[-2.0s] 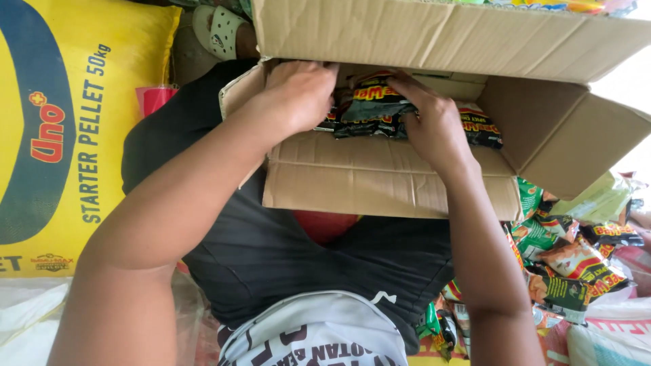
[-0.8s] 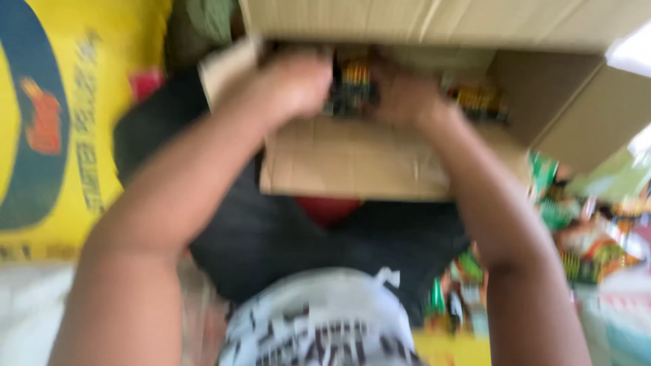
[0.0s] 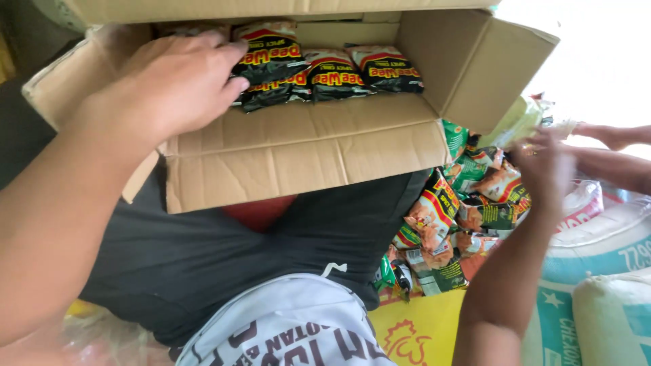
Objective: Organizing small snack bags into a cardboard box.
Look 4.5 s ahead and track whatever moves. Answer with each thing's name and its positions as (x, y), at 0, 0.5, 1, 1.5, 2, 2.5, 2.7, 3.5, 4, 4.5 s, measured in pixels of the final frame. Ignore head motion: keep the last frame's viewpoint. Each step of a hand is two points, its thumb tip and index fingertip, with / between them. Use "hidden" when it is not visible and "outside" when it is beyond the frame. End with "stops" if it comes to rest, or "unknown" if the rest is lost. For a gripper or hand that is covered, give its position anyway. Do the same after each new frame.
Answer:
black PeeWee snack bag: (269, 51) (269, 51) (269, 51) (269, 51) (269, 51) (269, 51) (269, 51) (272, 55) (265, 63) (271, 67)
black PeeWee snack bag: hidden hidden (544, 140) (283, 111) (319, 67) (321, 86) (287, 88) (324, 65) (311, 69) (317, 73)
left hand: (241, 84)/(239, 46) (235, 78)/(234, 42) (289, 112)/(303, 44) (294, 111)/(298, 60) (316, 109)/(325, 33) (311, 142)/(344, 131) (324, 176)/(374, 127) (280, 106)/(283, 55) (295, 54)/(281, 24) (304, 65)/(288, 29)
right hand: (515, 146)/(531, 136) (487, 154)/(504, 148) (543, 183)/(560, 176) (330, 129)/(354, 53) (366, 92)/(381, 82) (344, 136)/(345, 79) (342, 128)/(340, 55) (348, 83)/(334, 46) (328, 107)/(316, 34) (331, 106)/(328, 36)

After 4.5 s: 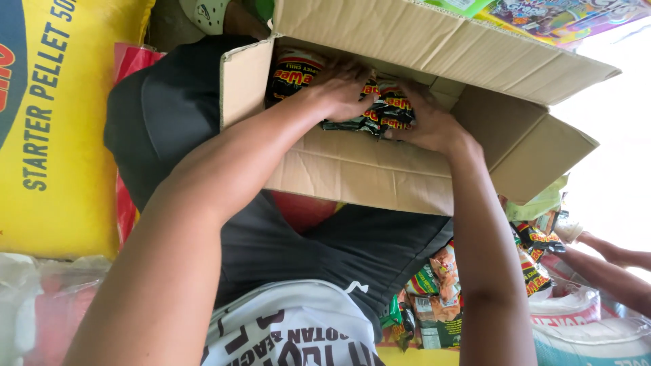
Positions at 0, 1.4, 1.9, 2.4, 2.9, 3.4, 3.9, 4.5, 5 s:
black PeeWee snack bag: (391, 106) (400, 94) stops
black PeeWee snack bag: hidden (465, 216) (421, 144) (429, 150) (427, 109) (430, 103) (432, 102) (433, 99) (446, 104)
left hand: (376, 98)/(369, 66) (420, 177)/(424, 134) (424, 113)/(390, 127) (402, 103)/(388, 107) (360, 129)/(372, 87) (358, 132)/(379, 91) (357, 137)/(383, 99) (356, 129)/(379, 84) (364, 125)/(381, 83)
right hand: (389, 137)/(403, 80) (504, 206)/(518, 198) (395, 212)/(436, 149) (452, 192)/(447, 140) (447, 131)/(442, 100) (421, 126)/(430, 85) (401, 122)/(410, 89) (410, 121)/(422, 87) (559, 209)/(555, 204)

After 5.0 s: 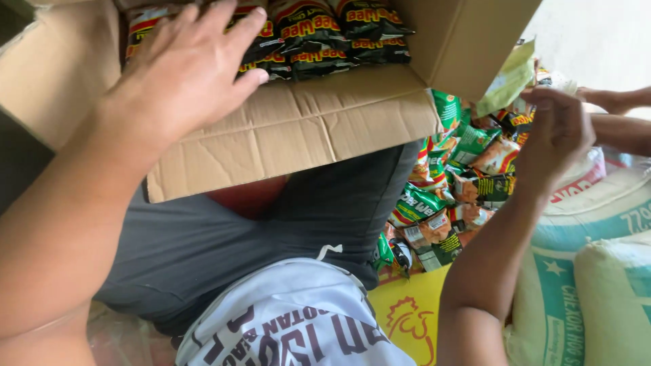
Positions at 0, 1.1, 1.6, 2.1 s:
black PeeWee snack bag: hidden (401, 125) (381, 69) (162, 47)
left hand: (262, 80)/(260, 14) (340, 159)/(364, 37) (268, 43)/(260, 9) outside
right hand: (538, 101)/(531, 96) (395, 148)/(436, 99) (369, 107)/(396, 54) (214, 61)/(171, 8)

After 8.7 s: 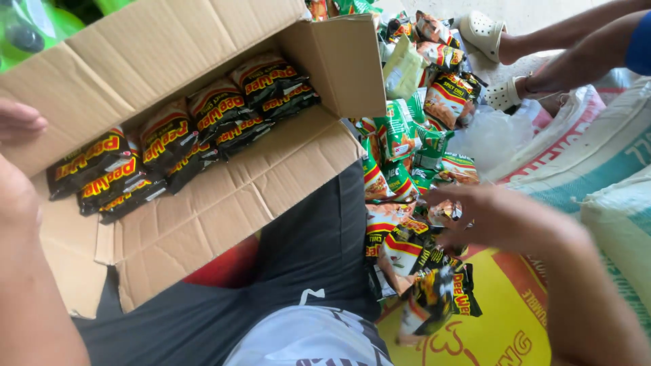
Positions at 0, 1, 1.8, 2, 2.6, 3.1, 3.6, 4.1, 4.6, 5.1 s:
black PeeWee snack bag: (90, 160) (90, 160) (90, 160) (90, 160) (90, 160) (90, 160) (69, 164) (71, 164) (88, 148) (91, 151)
black PeeWee snack bag: (441, 56) (418, 51) (345, 253) (227, 207) (184, 175) (176, 150) (152, 117) (165, 115) (159, 116) (149, 116)
left hand: outside/(35, 144) outside/(12, 98) outside (126, 279)/(91, 178) (168, 206)/(145, 171) (117, 180)/(77, 148) (110, 177)/(68, 144) (99, 123)/(85, 112) (109, 113)/(102, 110) (142, 125)/(143, 115)
right hand: (439, 239)/(421, 200) (411, 57)/(415, 44) (386, 287)/(381, 274) (276, 212)/(235, 153) (203, 199)/(183, 143) (226, 161)/(160, 126) (198, 114)/(147, 96) (182, 115)/(145, 98) (184, 118)/(134, 93) (177, 136)/(148, 92)

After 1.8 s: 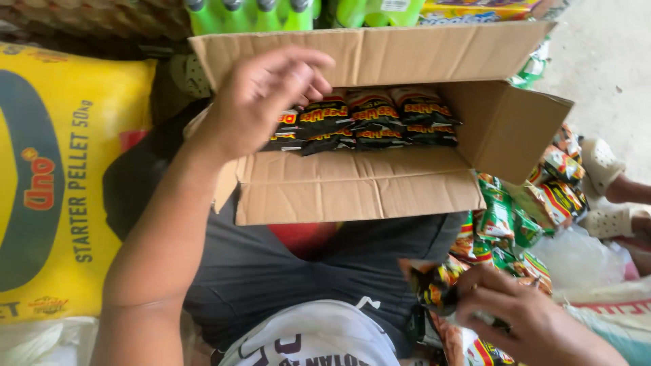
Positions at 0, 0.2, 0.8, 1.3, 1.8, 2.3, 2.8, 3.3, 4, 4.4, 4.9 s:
black PeeWee snack bag: (439, 285) (391, 193) (354, 155) (356, 135) (325, 104) (325, 107) (321, 106) (327, 103) stops
black PeeWee snack bag: hidden hidden hidden hidden hidden hidden hidden hidden (463, 282) (463, 298) (390, 188)
left hand: (309, 74)/(328, 67) (354, 201)/(364, 126) (335, 171)/(342, 139) (294, 135)/(287, 100) (286, 130)/(277, 94) (309, 91)/(294, 79) (306, 87)/(292, 82) (307, 105)/(310, 100) (311, 113)/(313, 90) (320, 111)/(321, 86) (393, 195)/(395, 167)
right hand: (466, 333)/(466, 320) (427, 217)/(436, 159) (358, 180)/(370, 134) (394, 162)/(370, 115) (366, 119)/(340, 90) (343, 114)/(327, 89) (346, 116)/(324, 83) (349, 127)/(349, 88) (470, 274)/(481, 263) (479, 293)/(469, 263) (406, 185)/(407, 148)

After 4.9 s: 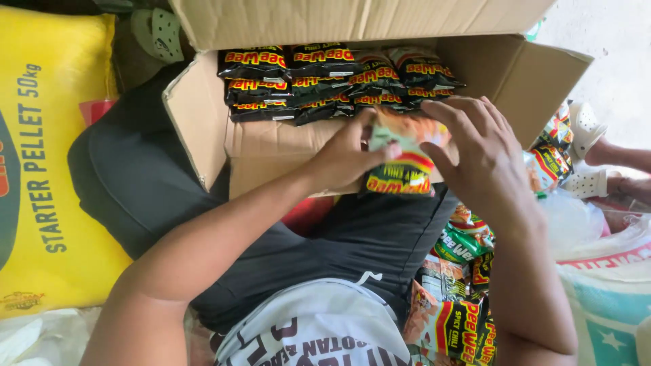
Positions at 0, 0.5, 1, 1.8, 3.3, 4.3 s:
black PeeWee snack bag: (403, 153) (418, 89) (377, 56) (380, 51) (386, 47) (386, 47)
black PeeWee snack bag: hidden hidden hidden hidden (401, 165) (456, 95)
left hand: (403, 160)/(402, 129) (366, 93)/(370, 72) (322, 58)/(312, 36) (321, 84)/(322, 29) (403, 197)/(401, 137) (397, 103)/(391, 60)
right hand: (422, 149)/(424, 107) (445, 123)/(433, 67) (391, 76)/(373, 33) (391, 82)/(399, 23) (424, 164)/(407, 113) (474, 137)/(466, 82)

